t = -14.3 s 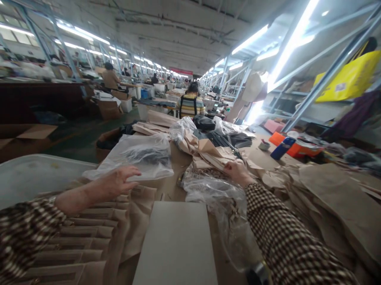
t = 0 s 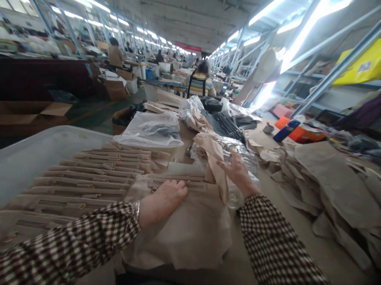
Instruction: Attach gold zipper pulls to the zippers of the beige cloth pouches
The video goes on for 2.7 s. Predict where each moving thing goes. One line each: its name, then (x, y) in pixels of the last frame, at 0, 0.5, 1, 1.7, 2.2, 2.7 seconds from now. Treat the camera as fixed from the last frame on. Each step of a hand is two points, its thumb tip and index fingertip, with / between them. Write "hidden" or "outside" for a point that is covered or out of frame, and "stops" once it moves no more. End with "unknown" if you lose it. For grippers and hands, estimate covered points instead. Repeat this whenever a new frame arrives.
beige zippered cloth pouch: (213, 158) (228, 150) (206, 179) (207, 176) (188, 174) outside
right hand: (219, 162)/(223, 154) (238, 152)/(238, 148) (224, 166)/(224, 162) (220, 195)/(217, 183) (301, 209)/(321, 185) (229, 275)/(230, 281)

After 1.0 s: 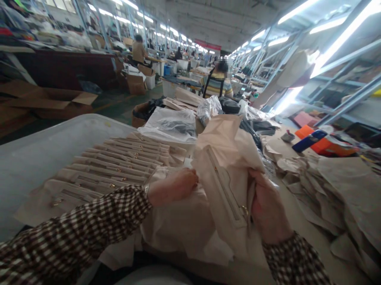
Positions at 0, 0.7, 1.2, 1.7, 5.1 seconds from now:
beige zippered cloth pouch: (226, 178) (229, 175) (213, 170) (232, 281) hidden
right hand: (248, 168)/(246, 164) (243, 195)/(239, 183) (338, 220)/(365, 200) (261, 266)/(260, 272) (210, 233)/(213, 234)

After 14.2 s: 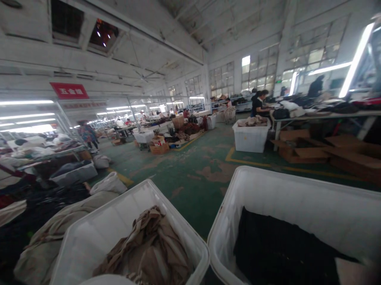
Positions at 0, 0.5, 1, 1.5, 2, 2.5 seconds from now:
bunch of beige cloth pouches: (149, 245) (161, 209) hidden hidden hidden hidden

